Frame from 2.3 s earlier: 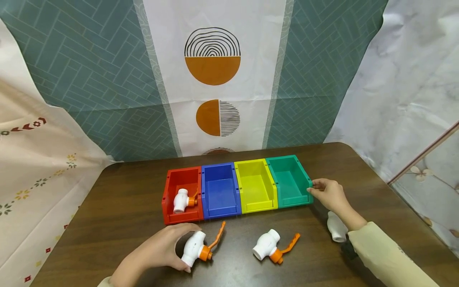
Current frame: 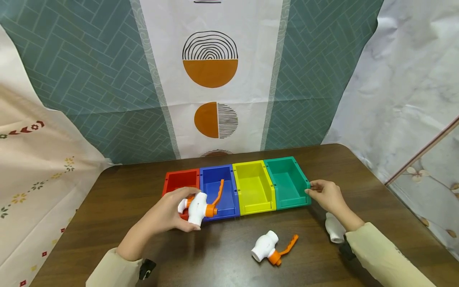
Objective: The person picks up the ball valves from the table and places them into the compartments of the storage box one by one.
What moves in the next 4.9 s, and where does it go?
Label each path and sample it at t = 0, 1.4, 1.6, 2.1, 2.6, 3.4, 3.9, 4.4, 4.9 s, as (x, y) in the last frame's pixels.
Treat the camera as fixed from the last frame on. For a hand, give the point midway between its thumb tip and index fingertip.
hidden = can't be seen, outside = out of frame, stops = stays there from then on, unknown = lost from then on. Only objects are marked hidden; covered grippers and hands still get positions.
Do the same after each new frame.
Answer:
white ball valve with orange handle: (200, 209) (208, 190) (209, 191) (211, 190) (213, 191) (215, 192) (217, 193) (218, 195) (218, 196)
left hand: (198, 211) (206, 191) (207, 191) (209, 191) (212, 192) (213, 193) (215, 193) stops

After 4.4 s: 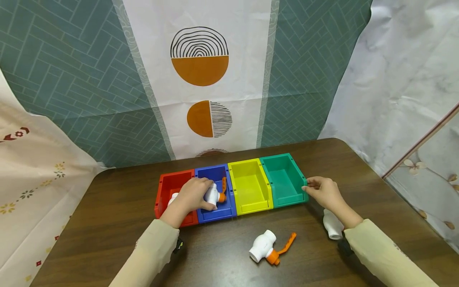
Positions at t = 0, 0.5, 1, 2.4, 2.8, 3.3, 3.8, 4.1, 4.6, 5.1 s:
left hand: (213, 196) (211, 197) (209, 199) (212, 194) (208, 183) (186, 179) (166, 188) (159, 194) (154, 203) (154, 204)

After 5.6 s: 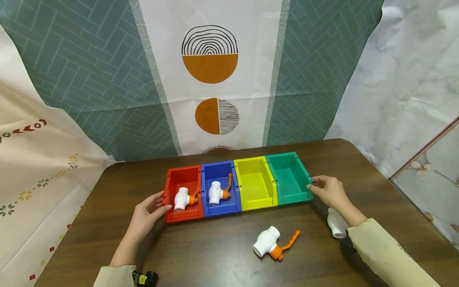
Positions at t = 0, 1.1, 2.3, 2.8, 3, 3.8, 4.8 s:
right hand: (309, 185) (308, 183) (293, 194) (279, 212) (275, 219) (266, 236) (262, 245)

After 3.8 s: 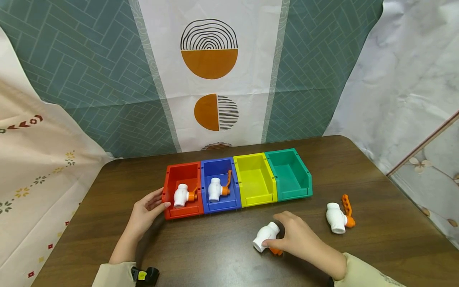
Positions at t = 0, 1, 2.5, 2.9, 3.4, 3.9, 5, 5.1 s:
white ball valve with orange handle: (268, 238) (268, 238) (271, 230) (268, 225) (262, 209) (259, 196) (253, 181) (252, 181)
right hand: (266, 232) (262, 241) (266, 233) (263, 227) (257, 208) (255, 197) (247, 182) (247, 181)

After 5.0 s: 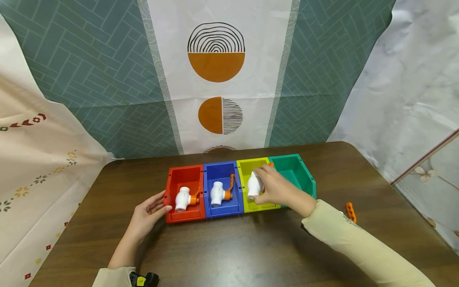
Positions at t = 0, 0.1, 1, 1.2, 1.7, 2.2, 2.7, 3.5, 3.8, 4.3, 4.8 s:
right hand: (251, 186) (251, 186) (248, 188) (248, 188) (248, 189) (247, 189) (247, 191) (248, 191) (247, 187) (252, 180) (262, 176)

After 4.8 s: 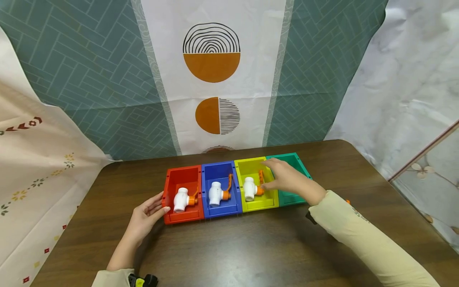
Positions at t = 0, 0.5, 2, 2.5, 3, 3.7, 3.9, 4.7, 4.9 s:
right hand: (260, 175) (269, 174) (298, 188) (307, 196) (316, 204) (323, 215) (325, 218) (331, 225) (331, 225)

